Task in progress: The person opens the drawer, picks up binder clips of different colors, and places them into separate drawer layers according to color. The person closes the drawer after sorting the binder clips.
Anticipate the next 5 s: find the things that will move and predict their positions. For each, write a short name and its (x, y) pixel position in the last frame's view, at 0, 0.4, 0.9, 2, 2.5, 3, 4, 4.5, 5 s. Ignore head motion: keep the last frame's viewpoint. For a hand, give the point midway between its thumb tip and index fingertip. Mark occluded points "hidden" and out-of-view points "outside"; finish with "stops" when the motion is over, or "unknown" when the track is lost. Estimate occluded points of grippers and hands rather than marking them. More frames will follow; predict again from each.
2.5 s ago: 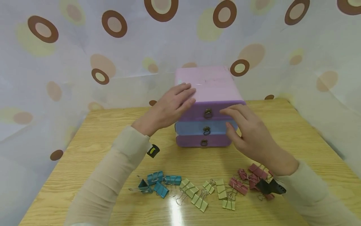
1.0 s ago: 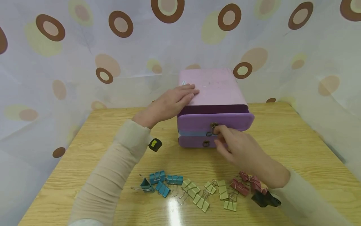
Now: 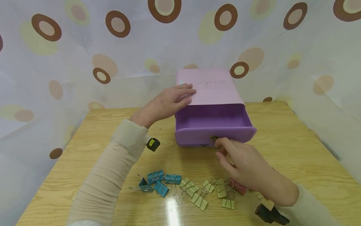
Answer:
pink binder clip: hidden hidden hidden (274, 175) (270, 173) (273, 173) (281, 157) (277, 135) (266, 119)
right hand: (220, 149) (219, 151) (220, 153) (269, 157) (267, 170) (270, 172) (276, 154) (272, 135) (263, 118)

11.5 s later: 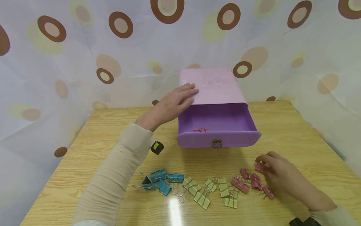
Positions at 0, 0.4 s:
right hand: (259, 165) (264, 159)

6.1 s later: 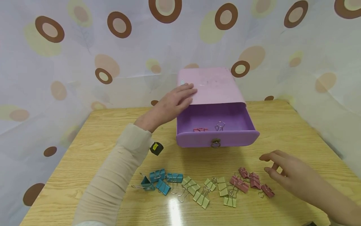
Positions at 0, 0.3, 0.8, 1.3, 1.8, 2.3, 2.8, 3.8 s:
pink binder clip: (267, 191) (267, 191) (266, 190) (267, 189) (268, 188) (268, 187) (268, 184) (270, 169)
right hand: (262, 163) (257, 173) (252, 182) (252, 180) (257, 177) (258, 172) (262, 178) (268, 164)

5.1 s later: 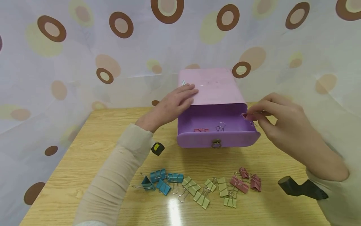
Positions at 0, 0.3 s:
pink binder clip: (251, 117) (241, 124)
right hand: (252, 117) (245, 123)

